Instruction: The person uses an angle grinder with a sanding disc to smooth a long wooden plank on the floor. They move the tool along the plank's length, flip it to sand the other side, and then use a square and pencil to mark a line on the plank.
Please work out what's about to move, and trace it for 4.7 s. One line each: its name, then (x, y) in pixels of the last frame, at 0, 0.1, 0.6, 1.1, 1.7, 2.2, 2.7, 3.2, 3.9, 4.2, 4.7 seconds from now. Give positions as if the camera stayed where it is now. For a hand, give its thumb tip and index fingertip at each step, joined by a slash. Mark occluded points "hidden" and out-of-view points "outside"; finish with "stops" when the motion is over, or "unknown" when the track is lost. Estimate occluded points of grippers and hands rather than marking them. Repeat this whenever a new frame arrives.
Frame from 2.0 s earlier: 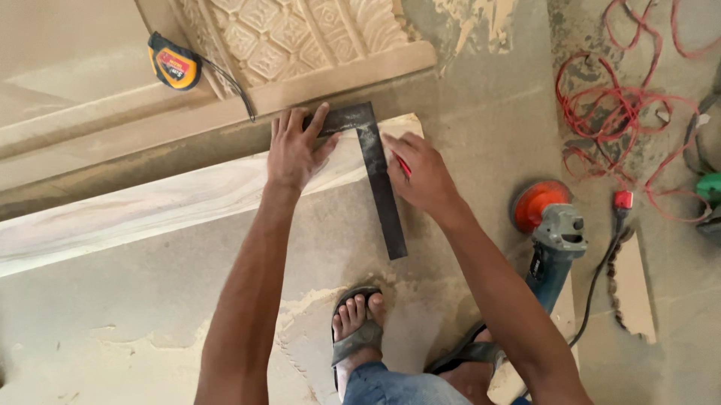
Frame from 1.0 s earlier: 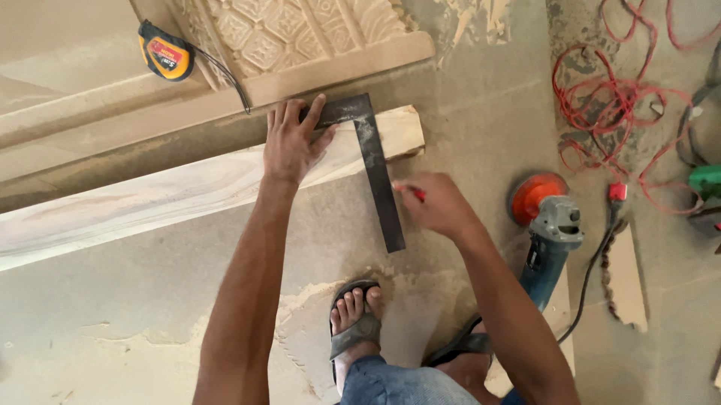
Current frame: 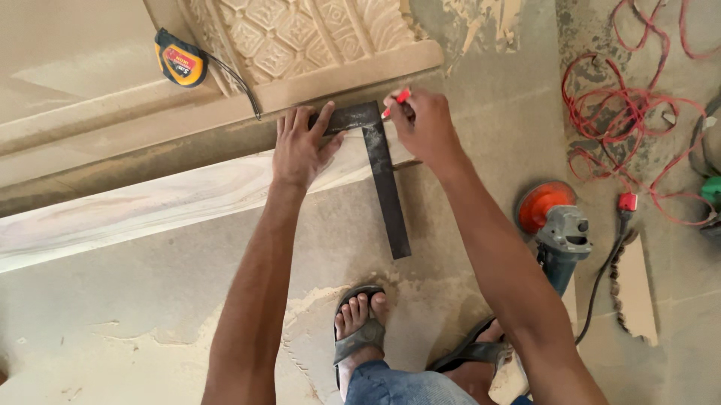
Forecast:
black metal try square: (377, 161) (376, 160) (375, 160) (352, 171) (314, 217) (380, 257) (360, 182) (381, 158) (368, 145) (364, 141) (368, 148)
red pencil: (397, 102) (398, 115) (414, 187) (464, 180) (477, 172) (497, 182) (420, 199) (425, 193) (423, 179) (428, 179) (443, 168)
left hand: (344, 137)/(331, 103) (343, 136)/(330, 103) (341, 136)/(328, 104) (309, 161)/(284, 138) (280, 233)/(242, 229) (319, 271)/(302, 279) (340, 234)/(337, 222) (353, 225)/(355, 198) (346, 216)/(336, 191) (349, 213)/(337, 188) (347, 220)/(337, 193)
right hand: (389, 102)/(392, 104) (390, 115)/(389, 110) (402, 181)/(398, 172) (460, 177)/(454, 170) (478, 169)/(465, 157) (497, 178)/(485, 166) (406, 197)/(402, 184) (398, 197)/(404, 188) (386, 190)/(397, 179) (396, 183)/(407, 167) (407, 177)/(421, 163)

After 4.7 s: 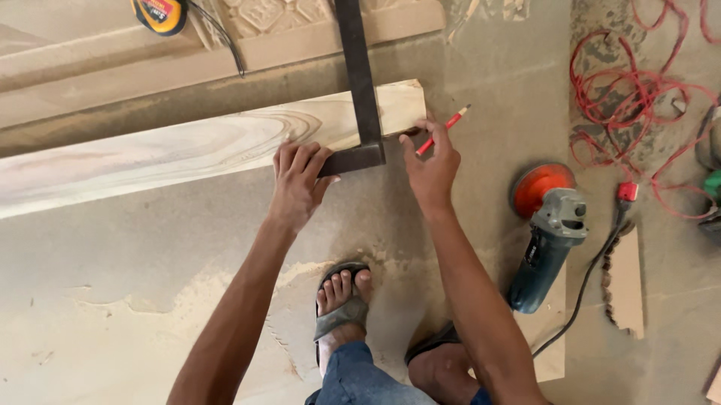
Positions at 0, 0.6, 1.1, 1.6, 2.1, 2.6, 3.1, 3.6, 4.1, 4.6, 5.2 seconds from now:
red pencil: (443, 129) (442, 136) (442, 134) (441, 133) (438, 137) (455, 136) (407, 148) (402, 136) (394, 137) (392, 139) (390, 121)
right hand: (404, 137)/(420, 123) (405, 143)/(420, 129) (410, 142)/(420, 127) (406, 141)/(419, 127) (382, 151)/(419, 124) (425, 141)/(432, 120) (401, 138)/(396, 140) (395, 129)/(393, 132) (387, 131)/(389, 134) (386, 129)/(388, 136) (381, 115)/(391, 129)

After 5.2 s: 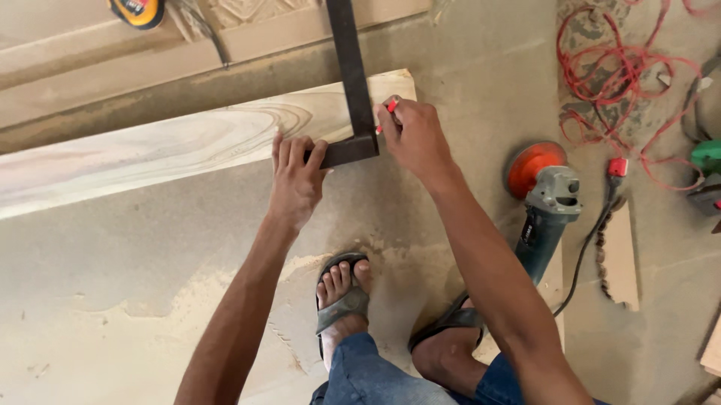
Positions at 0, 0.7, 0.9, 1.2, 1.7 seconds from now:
black metal try square: (357, 94) (341, 107) (283, 140) (123, 235) (120, 286)
red pencil: (388, 114) (430, 106) (423, 140) (262, 200) (186, 274)
left hand: (329, 172)/(324, 142) (313, 189)/(306, 163) (277, 222)/(261, 202) (200, 277)/(167, 281) (192, 305)/(163, 313)
right hand: (378, 107)/(388, 121) (426, 95)/(419, 99) (415, 134)/(408, 128) (278, 208)/(256, 200) (225, 240)/(202, 228)

